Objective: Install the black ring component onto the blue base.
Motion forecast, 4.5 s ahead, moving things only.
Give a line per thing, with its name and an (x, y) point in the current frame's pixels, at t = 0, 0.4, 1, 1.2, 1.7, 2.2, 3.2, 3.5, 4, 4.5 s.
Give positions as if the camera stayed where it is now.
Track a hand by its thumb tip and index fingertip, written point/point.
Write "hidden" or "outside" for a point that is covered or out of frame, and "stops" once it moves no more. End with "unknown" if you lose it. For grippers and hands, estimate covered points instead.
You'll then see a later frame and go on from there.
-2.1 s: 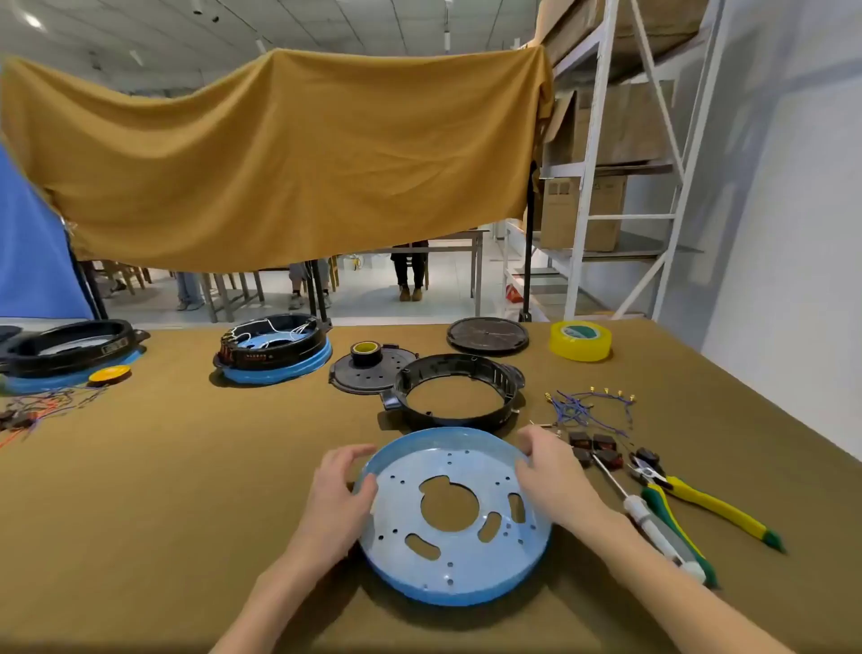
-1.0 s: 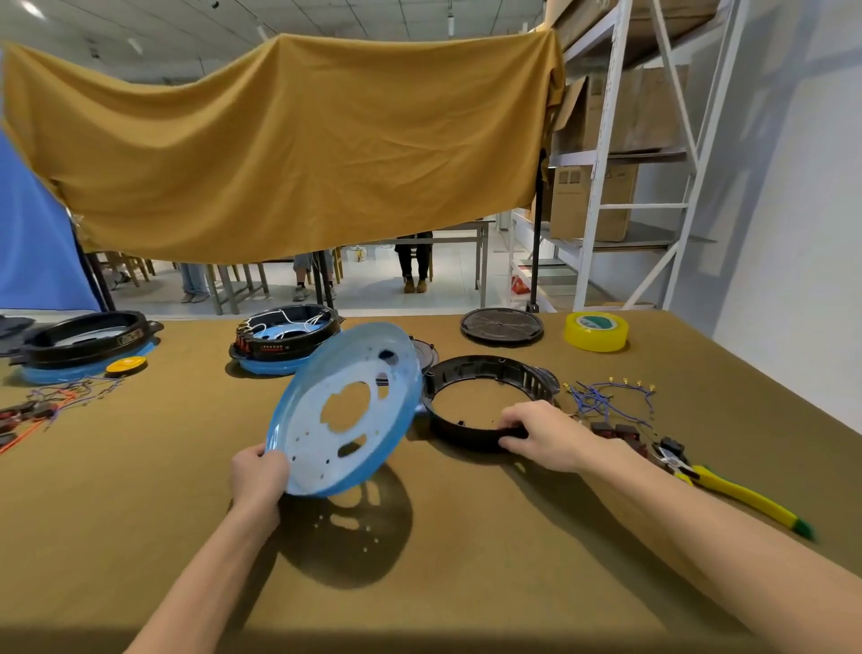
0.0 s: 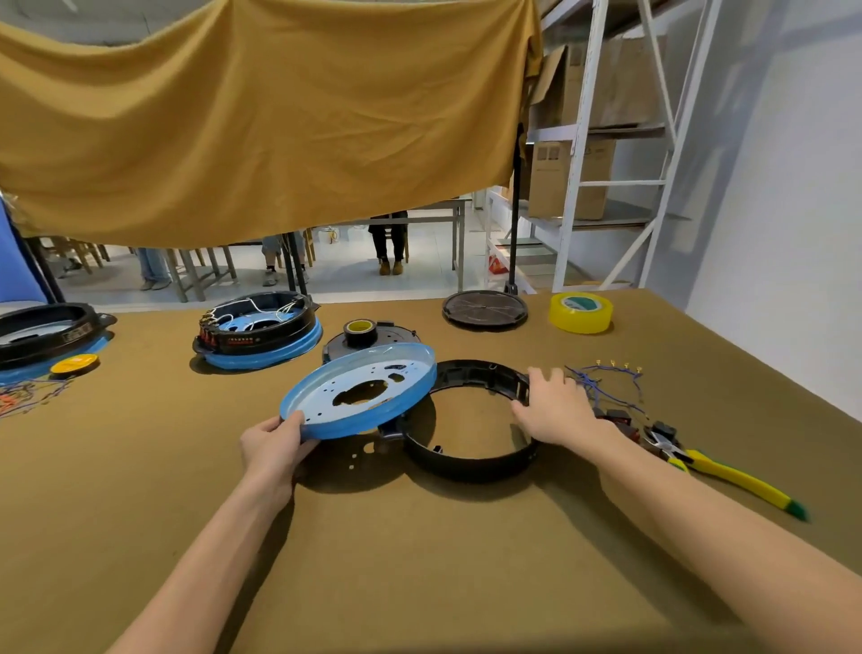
blue round metal base: (360, 391) (437, 386) (486, 359) (519, 323) (495, 343) (469, 336) (479, 491) (470, 499) (435, 452) (452, 450)
black plastic ring with handles: (467, 419) (448, 448) (448, 437) (448, 433) (369, 417) (332, 426) (328, 420) (328, 416) (331, 390) (408, 367)
left hand: (300, 418)/(290, 413) (364, 391)/(345, 377) (370, 417)/(347, 397) (374, 422)/(353, 410) (296, 423)/(299, 439) (408, 379)/(379, 346) (357, 473)/(385, 404) (367, 451)/(365, 442) (362, 422)/(366, 419) (421, 419)/(429, 413)
right hand: (515, 401)/(532, 376) (523, 369)/(528, 399) (566, 374)/(557, 375) (574, 376)/(572, 368) (555, 390)/(550, 383) (532, 387)/(543, 357) (557, 452)/(554, 428) (489, 500)/(516, 429) (450, 451)/(492, 403) (490, 352)/(472, 370)

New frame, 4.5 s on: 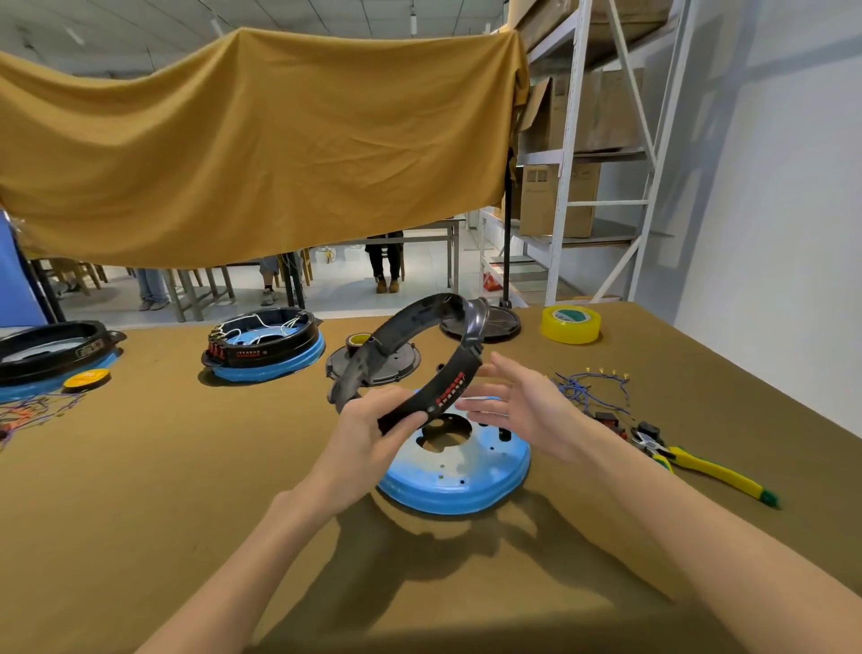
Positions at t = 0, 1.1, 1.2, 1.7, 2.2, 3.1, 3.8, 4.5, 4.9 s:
black plastic ring with handles: (409, 368) (439, 397) (439, 405) (439, 416) (438, 407) (452, 366) (451, 426) stops
left hand: (422, 415)/(429, 410) (434, 427)/(442, 415) (431, 446)/(440, 438) (363, 406)/(350, 388) (357, 403)/(329, 393) (342, 370)/(368, 373) (367, 414)/(375, 400) stops
right hand: (484, 355)/(468, 373) (524, 414)/(516, 410) (537, 407)/(529, 402) (522, 422)/(529, 401) (531, 414)/(515, 384) (546, 376)/(534, 380) (534, 420)/(536, 412) stops

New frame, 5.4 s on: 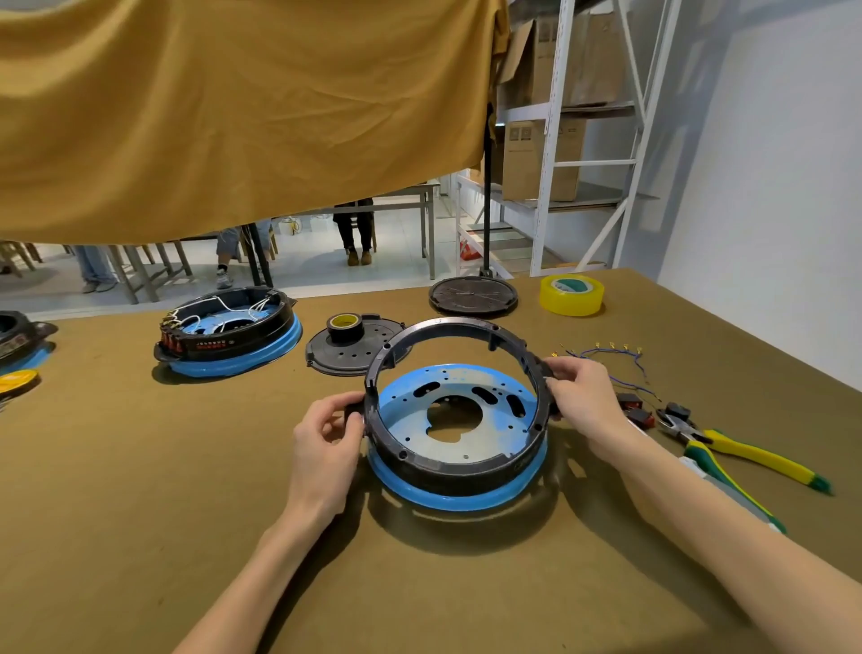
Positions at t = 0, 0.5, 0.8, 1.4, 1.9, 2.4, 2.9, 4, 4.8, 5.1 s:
blue round metal base: (457, 434) (457, 434) (457, 434) (457, 434) (457, 434) (457, 434) (457, 434) (461, 458) stops
black plastic ring with handles: (457, 406) (462, 417) (453, 398) (452, 417) (454, 418) (453, 419) (476, 390) (459, 435) stops
left hand: (355, 414)/(361, 390) (363, 384)/(387, 408) (364, 363)/(389, 383) (381, 371)/(380, 407) (386, 364)/(390, 385) (380, 380)/(379, 365) (341, 356)/(382, 367) (380, 394)/(391, 394) (384, 382)/(393, 393) (384, 379)/(398, 397)
right hand: (543, 377)/(531, 364) (537, 374)/(520, 368) (532, 339)/(517, 333) (531, 354)/(524, 378) (505, 369)/(528, 396) (506, 368)/(525, 370) (539, 344)/(544, 370) (520, 380)/(525, 392) (503, 380)/(520, 364) (503, 380)/(510, 371)

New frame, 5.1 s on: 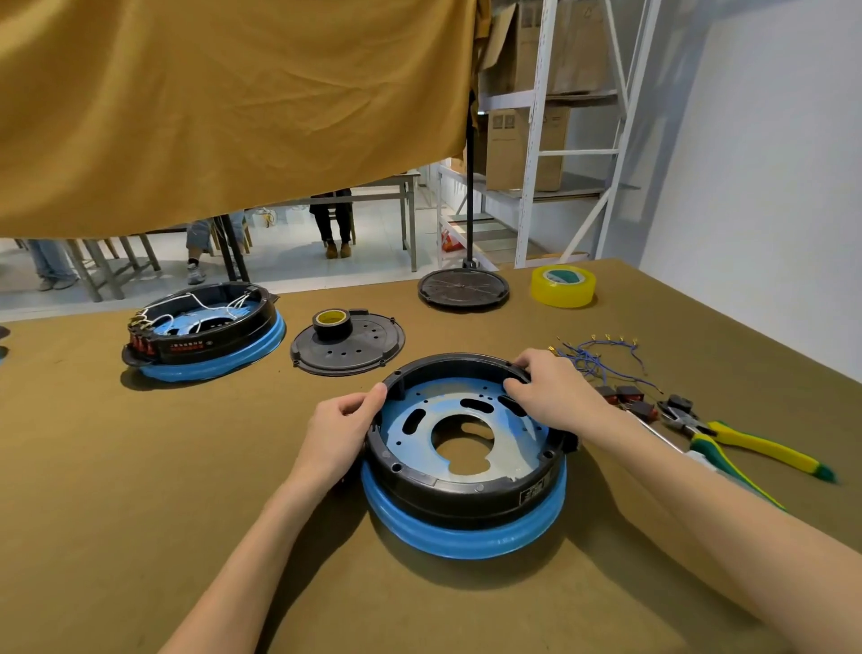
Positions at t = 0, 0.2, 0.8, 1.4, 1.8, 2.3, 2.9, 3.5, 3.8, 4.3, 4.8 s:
blue round metal base: (465, 465) (465, 465) (464, 465) (464, 466) (464, 468) (464, 466) (464, 472) (451, 514) (451, 514) (452, 517) (457, 505)
black plastic ring with handles: (465, 441) (465, 440) (464, 439) (467, 442) (468, 444) (469, 442) (466, 447) (456, 469) (447, 487) (452, 489) (454, 480)
left hand: (382, 380)/(397, 398) (386, 378)/(399, 403) (379, 385)/(395, 406) (383, 386)/(399, 399) (385, 385)/(401, 406) (386, 384)/(398, 404) (406, 410)/(384, 435) (375, 391)/(386, 407) (362, 401)/(359, 417) (366, 400)/(370, 422) (357, 421)/(366, 405)
right hand: (506, 377)/(512, 367) (510, 369)/(516, 368) (501, 366)/(503, 364) (492, 368)/(503, 369) (493, 368)/(506, 374) (494, 366)/(501, 369) (499, 381)/(503, 378) (484, 384)/(490, 392) (478, 388)/(475, 393) (492, 404)/(494, 401) (492, 420)/(480, 400)

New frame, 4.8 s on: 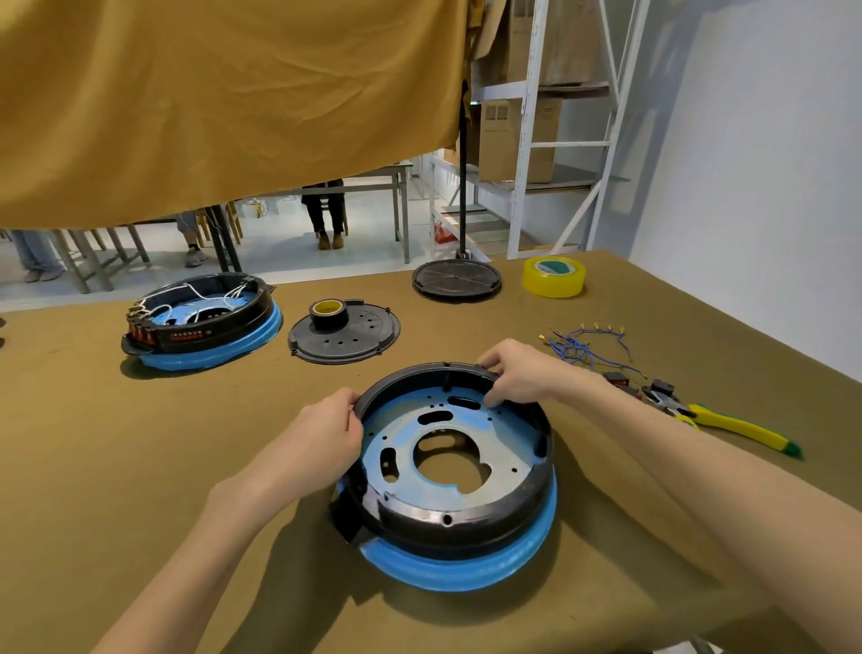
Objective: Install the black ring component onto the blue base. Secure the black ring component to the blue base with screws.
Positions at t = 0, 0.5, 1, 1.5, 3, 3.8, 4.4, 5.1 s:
blue round metal base: (451, 483) (443, 475) (439, 472) (440, 465) (452, 447) (450, 445) (440, 431) (423, 414)
black plastic ring with handles: (448, 460) (440, 455) (437, 458) (438, 447) (455, 426) (451, 426) (440, 411) (420, 395)
left hand: (355, 405)/(364, 390) (401, 370)/(420, 348) (357, 400)/(376, 351) (349, 403)/(362, 374) (384, 414)/(376, 397) (376, 410)/(360, 386) (410, 392)/(410, 372) (434, 397)/(431, 381)
right hand: (484, 403)/(472, 385) (489, 432)/(498, 380) (468, 396)/(500, 397) (465, 355)/(491, 397) (455, 337)/(487, 363) (455, 339)/(487, 368) (479, 344)/(478, 364) (469, 348)/(451, 336)

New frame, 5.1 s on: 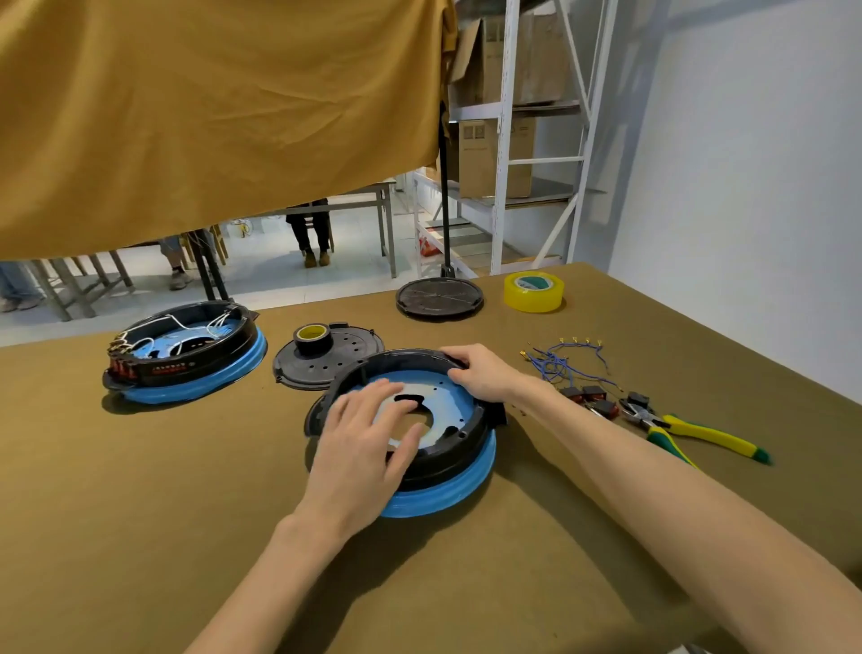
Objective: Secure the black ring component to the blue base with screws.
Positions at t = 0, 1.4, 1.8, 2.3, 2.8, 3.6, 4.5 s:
small metal screw: hidden (482, 382) (476, 392) (469, 405) (470, 406) hidden hidden
left hand: (417, 423)/(415, 406) (469, 420)/(470, 386) (470, 431)/(458, 391) (466, 448)/(465, 397) (465, 447)/(465, 398) (468, 444)/(464, 403) (472, 453)/(467, 385)
right hand: (453, 369)/(435, 358) (493, 382)/(482, 380) (475, 395)/(466, 392) (475, 401)/(466, 394) (477, 406)/(464, 401) (479, 397)/(466, 384) (481, 408)/(471, 409)

